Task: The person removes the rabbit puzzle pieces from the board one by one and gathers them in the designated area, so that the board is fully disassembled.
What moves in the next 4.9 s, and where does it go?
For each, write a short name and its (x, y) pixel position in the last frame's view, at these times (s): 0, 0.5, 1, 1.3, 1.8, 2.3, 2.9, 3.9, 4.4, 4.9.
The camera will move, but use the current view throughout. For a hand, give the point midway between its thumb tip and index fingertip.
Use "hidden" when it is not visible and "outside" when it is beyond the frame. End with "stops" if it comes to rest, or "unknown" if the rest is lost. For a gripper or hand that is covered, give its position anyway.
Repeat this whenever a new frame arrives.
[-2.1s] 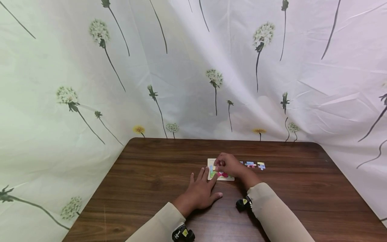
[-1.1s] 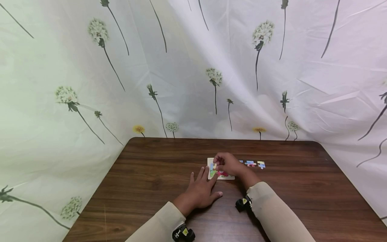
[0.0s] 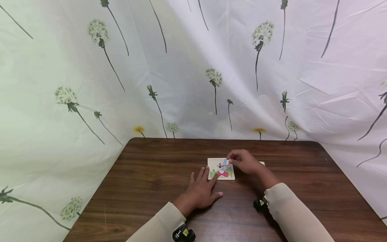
light blue and yellow puzzle piece: (225, 163) (237, 165) (241, 168) (241, 171) stops
right hand: (220, 161) (229, 162) (234, 165) (234, 166) (234, 167) (234, 172) (232, 167) (215, 166) (212, 167) (212, 168)

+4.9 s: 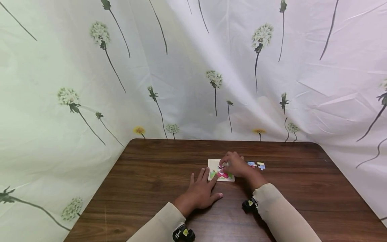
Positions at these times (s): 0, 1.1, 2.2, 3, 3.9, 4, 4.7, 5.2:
pink and white rabbit face puzzle piece: (221, 169) (221, 167) (224, 166) (245, 167) (254, 171) stops
right hand: (212, 168) (213, 168) (216, 163) (238, 163) (246, 167) stops

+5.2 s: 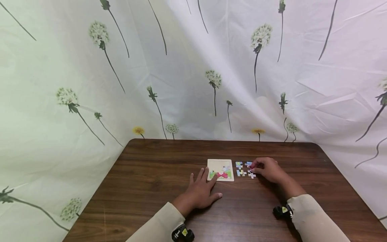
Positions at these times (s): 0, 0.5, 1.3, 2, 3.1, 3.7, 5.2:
right hand: (243, 169) (241, 167) (226, 167) (217, 168) stops

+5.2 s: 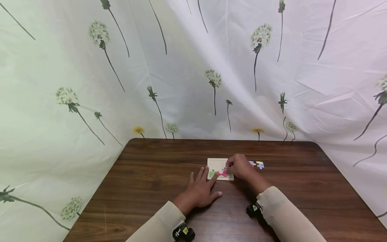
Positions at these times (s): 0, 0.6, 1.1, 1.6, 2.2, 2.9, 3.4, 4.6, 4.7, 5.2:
white and pale blue puzzle piece: (227, 169) (225, 168) (227, 167) (233, 166) (246, 168) (254, 169) (258, 171) (262, 173) stops
right hand: (218, 170) (218, 169) (218, 169) (223, 166) (235, 167) (245, 167) (248, 166) (255, 171) (255, 171) (255, 167)

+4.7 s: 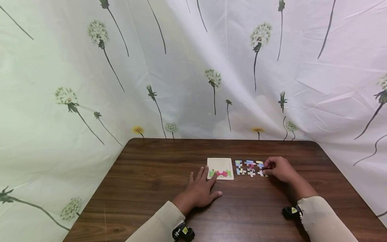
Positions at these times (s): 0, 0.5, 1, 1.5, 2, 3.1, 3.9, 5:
right hand: (255, 170) (255, 166) (249, 163) (237, 163) (226, 164) (208, 168) (205, 172) (205, 172)

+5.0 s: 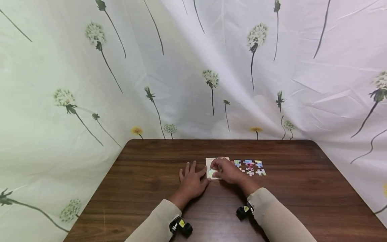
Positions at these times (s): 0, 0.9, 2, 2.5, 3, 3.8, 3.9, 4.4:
green corner puzzle piece: (212, 173) (212, 172) (215, 170) (226, 171) (239, 171) (241, 179) stops
right hand: (204, 172) (203, 171) (209, 166) (220, 167) (233, 167) (233, 174) stops

